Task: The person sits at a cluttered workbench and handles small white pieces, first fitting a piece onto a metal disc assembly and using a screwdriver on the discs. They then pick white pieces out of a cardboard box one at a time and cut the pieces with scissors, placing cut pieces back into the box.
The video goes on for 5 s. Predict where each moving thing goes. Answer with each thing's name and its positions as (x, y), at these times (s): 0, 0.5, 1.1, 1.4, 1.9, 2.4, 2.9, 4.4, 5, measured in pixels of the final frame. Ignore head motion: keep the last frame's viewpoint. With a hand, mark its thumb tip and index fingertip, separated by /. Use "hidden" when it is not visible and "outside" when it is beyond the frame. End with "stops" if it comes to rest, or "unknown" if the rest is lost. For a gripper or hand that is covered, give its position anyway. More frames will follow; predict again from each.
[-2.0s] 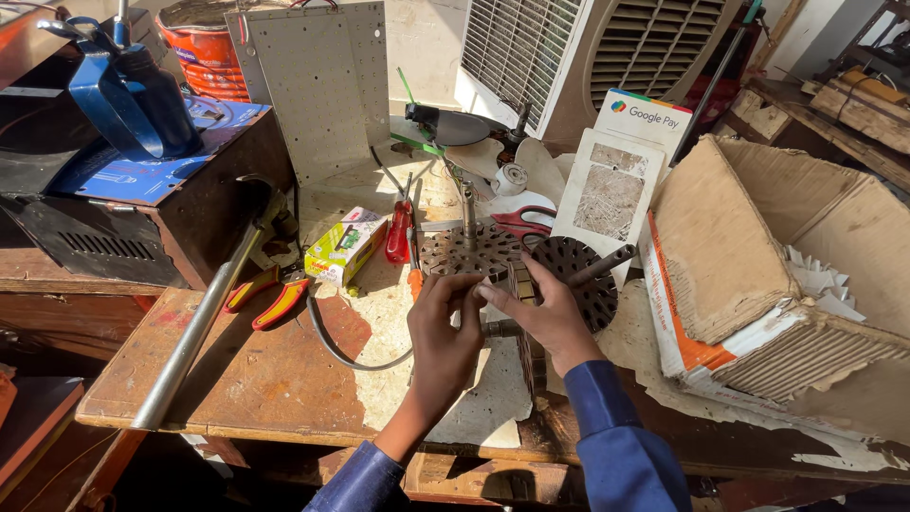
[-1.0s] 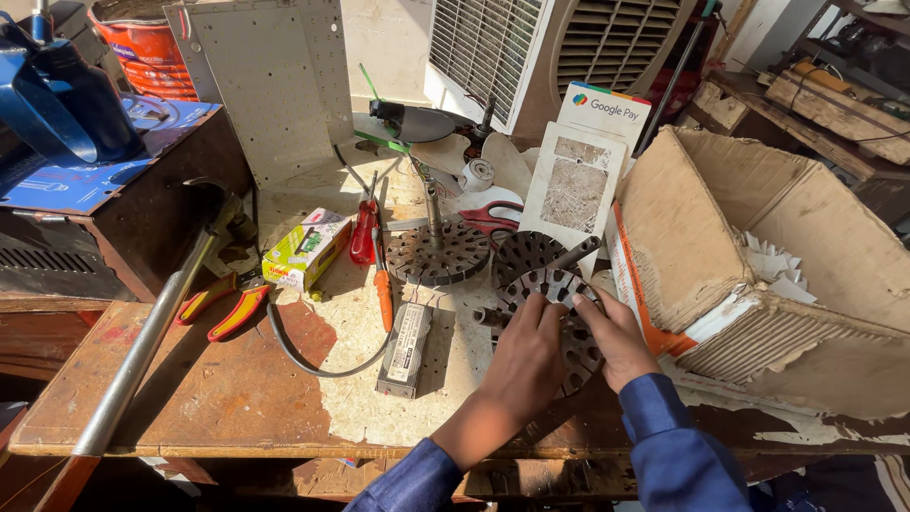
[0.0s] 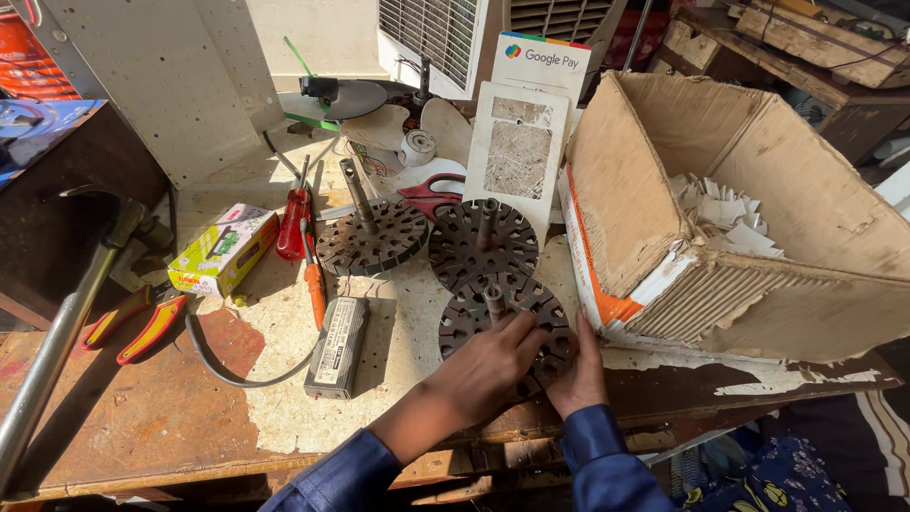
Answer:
slotted metal disc with shaft: (503, 333) (523, 367) (534, 373) (538, 378) (535, 378) (542, 379) (527, 355) (524, 341) (487, 375)
left hand: (514, 372)/(542, 332) (547, 437)/(570, 387) (569, 435)/(596, 417) (575, 441)/(603, 406) (571, 442)/(601, 401) (581, 433)/(613, 407) (589, 388)/(613, 360) (574, 409)/(557, 355) (504, 459)/(518, 390)
right hand: (586, 317)/(562, 310) (600, 349)/(583, 342) (617, 360)/(595, 354) (623, 363)/(598, 363) (619, 364)/(592, 367) (623, 363)/(602, 359) (611, 350)/(597, 349) (597, 326)/(574, 317) (575, 357)/(560, 342)

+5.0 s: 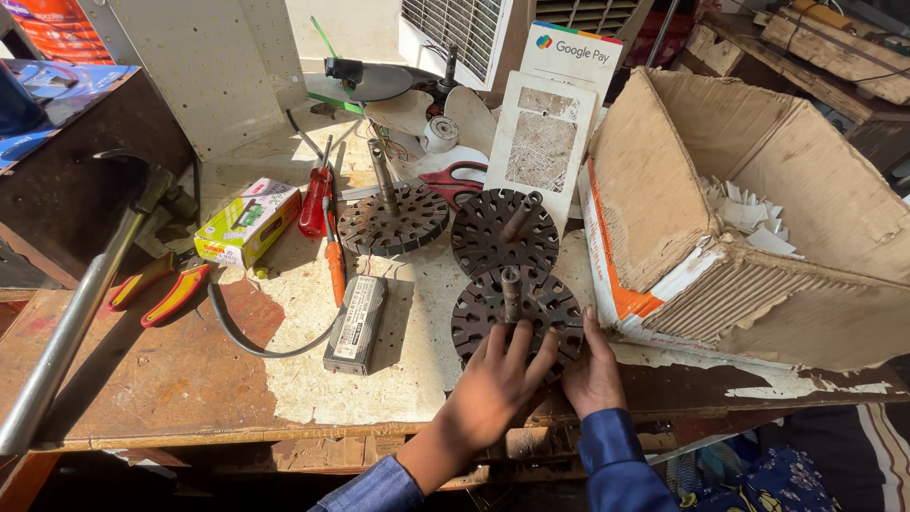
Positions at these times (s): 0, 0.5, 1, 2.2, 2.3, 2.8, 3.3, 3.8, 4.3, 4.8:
slotted metal disc with shaft: (516, 323) (516, 322) (500, 260) (507, 216) (507, 213) (516, 212) (530, 234) (532, 309) (538, 347) (542, 337)
red-handled scissors: (437, 182) (437, 182) (437, 182) (437, 76) (436, 68) (434, 35) outside (244, 181) (345, 343) (365, 333)
orange soldering iron with cord: (334, 257) (334, 257) (334, 257) (334, 257) (334, 257) (336, 205) (349, 208) (356, 233) (362, 258) (362, 258)
left hand: (532, 387)/(550, 327) (499, 332)/(490, 298) (343, 101)/(339, 75) (383, 80)/(384, 74) (380, 72)/(381, 62) (375, 36)/(379, 33) outside (415, 234)/(410, 214) (486, 366)/(463, 350) (479, 352)/(459, 404)
right hand: (593, 315)/(578, 305) (595, 313)/(573, 302) (562, 244)/(550, 244) (566, 194)/(552, 202) (567, 192)/(553, 199) (556, 211)/(550, 203) (562, 243)/(564, 220) (600, 306)/(584, 289) (607, 350)/(596, 333) (609, 344)/(600, 326)

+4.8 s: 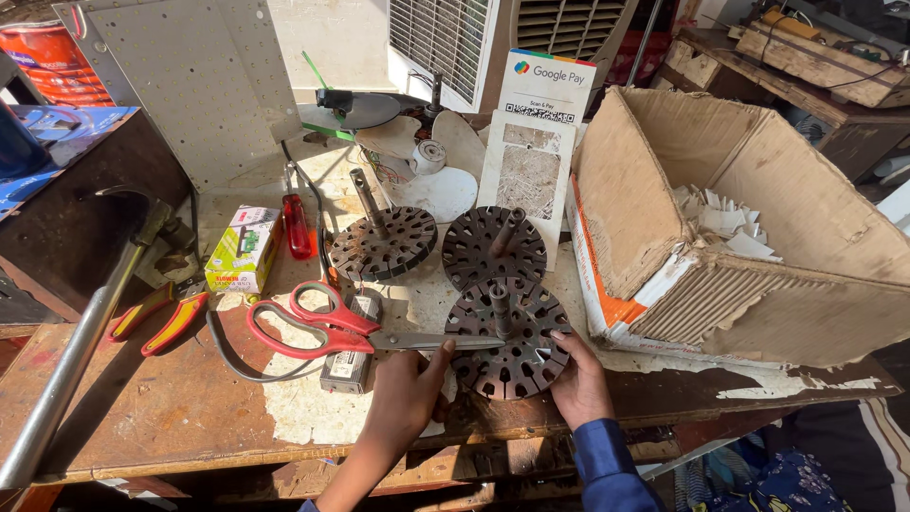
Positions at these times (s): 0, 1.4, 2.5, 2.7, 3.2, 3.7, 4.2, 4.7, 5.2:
slotted metal disc with shaft: (508, 337) (563, 348) (585, 325) (569, 325) (512, 314) (559, 356) (591, 378) (524, 303) (563, 337)
red-handled scissors: (355, 336) (496, 293) (631, 299) (623, 302) (572, 286) (537, 288) (568, 239) (596, 283) (463, 264)
left hand: (449, 348)/(434, 391) (543, 318)/(603, 316) (700, 349)/(678, 322) (641, 365)/(648, 335) (516, 362)/(529, 332) (580, 359)/(587, 327) (589, 349)/(598, 318) (591, 357)/(596, 339) (580, 337)/(594, 324)
right hand: (561, 339)/(556, 325) (613, 344)/(604, 328) (649, 335)/(625, 320) (624, 339)/(600, 323) (551, 335)/(529, 319) (619, 361)/(605, 340) (613, 340)/(596, 321) stops

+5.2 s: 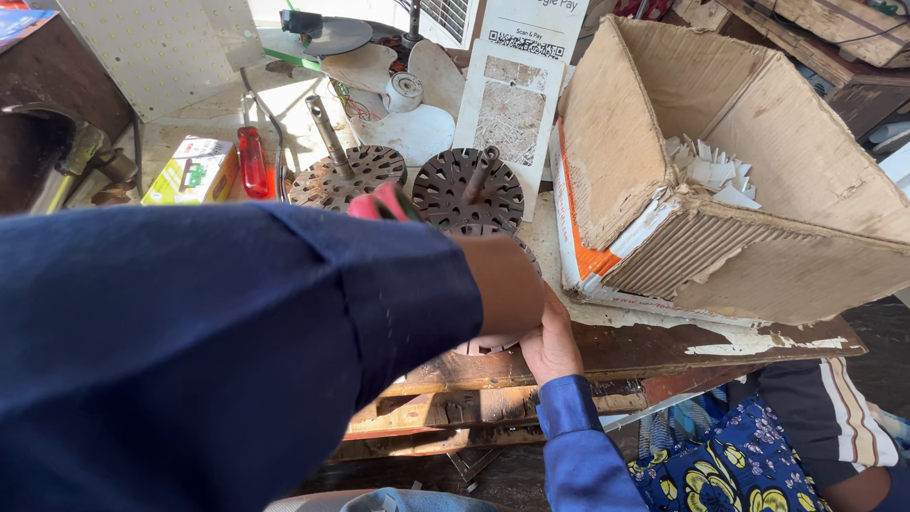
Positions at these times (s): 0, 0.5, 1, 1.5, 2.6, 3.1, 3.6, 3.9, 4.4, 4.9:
slotted metal disc with shaft: (486, 292) (499, 335) (473, 304) (455, 301) (408, 248) (407, 263) (419, 270) (442, 292) (466, 299) (413, 287)
red-handled scissors: (387, 208) (400, 132) (334, 156) (127, 192) (191, 264) stops
red-handled screwdriver: (252, 155) (252, 155) (252, 155) (252, 155) (193, 112) (147, 95) (313, 186) (435, 252) (445, 221) (508, 249)
left hand: (489, 291)/(509, 276) (502, 288)/(537, 281) (364, 213)/(438, 207) (132, 238)/(272, 217) (179, 112)/(135, 64) outside unknown
right hand: (536, 293)/(525, 270) (544, 285)/(531, 262) (519, 292)/(514, 268) (502, 323)/(504, 284) (449, 262)/(458, 231) (444, 275)/(457, 244) (487, 261)/(482, 250) (497, 271)/(490, 259) (508, 279)/(499, 269) (508, 290)/(497, 267)

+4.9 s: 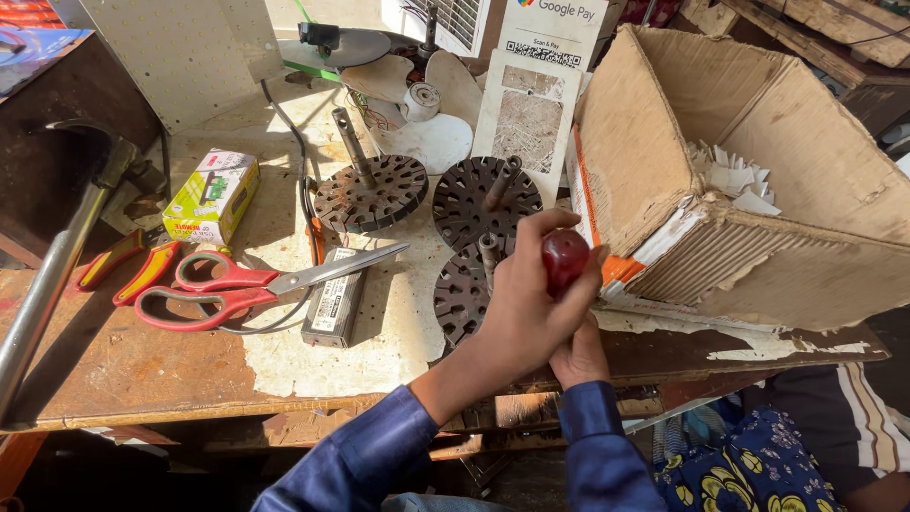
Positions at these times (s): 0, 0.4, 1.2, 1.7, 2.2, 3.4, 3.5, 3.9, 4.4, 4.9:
slotted metal disc with shaft: (481, 296) (475, 284) (500, 281) (497, 280) (505, 281) (535, 306) (527, 306) (546, 317) (507, 300) (505, 302)
red-handled screwdriver: (563, 260) (557, 221) (513, 295) (527, 265) (515, 245) hidden hidden hidden (448, 208) (309, 228)
left hand: (600, 265)/(576, 218) (588, 231)/(572, 191) (547, 271)/(507, 249) (561, 255)/(529, 220) (545, 243)/(519, 211) (519, 301)/(551, 241) (515, 297)/(543, 246) (523, 327)/(554, 273) (443, 188)/(430, 186) (275, 223)/(265, 226)
right hand: (574, 300)/(557, 278) (555, 289)/(547, 275) (549, 303)/(548, 277) (552, 301)/(547, 273) (549, 297)/(548, 269) (555, 300)/(550, 275) (555, 300)/(550, 272) (557, 311)/(549, 288) stops

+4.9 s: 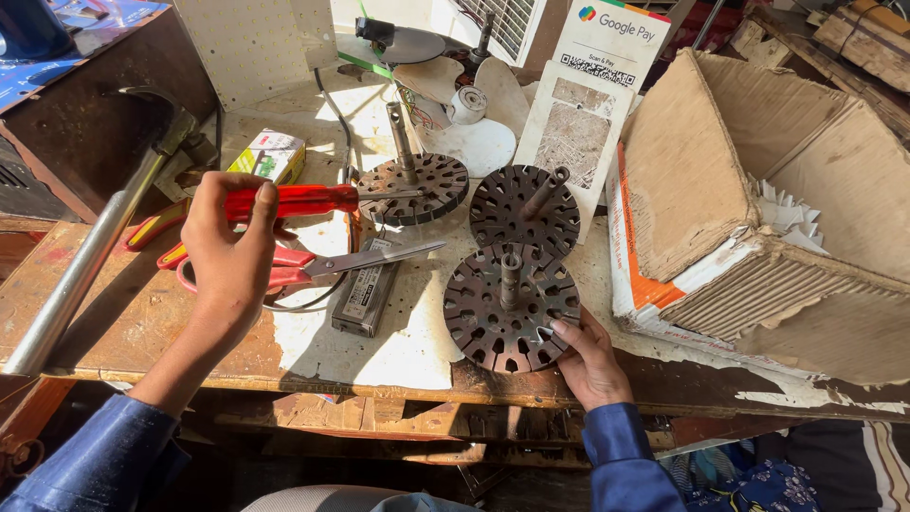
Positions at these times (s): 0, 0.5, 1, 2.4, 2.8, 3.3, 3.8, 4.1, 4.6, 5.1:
slotted metal disc with shaft: (512, 309) (504, 304) (493, 300) (477, 225) (487, 217) (476, 219) (480, 220) stops
red-handled screwdriver: (310, 201) (311, 206) (290, 213) stops
left hand: (274, 190)/(264, 192) (281, 230)/(286, 202) (499, 370)/(530, 315) (456, 224)/(424, 151) (475, 235)/(490, 166) (476, 227)/(465, 163) (478, 225)/(470, 162) (483, 231)/(480, 159) (485, 221)/(480, 146) (482, 230)/(481, 156)
right hand: (560, 325)/(556, 296) (557, 319)/(551, 290) (569, 318)/(550, 294) (569, 319)/(542, 286) (560, 315)/(535, 284) (558, 317)/(534, 284) (558, 317)/(532, 288) stops

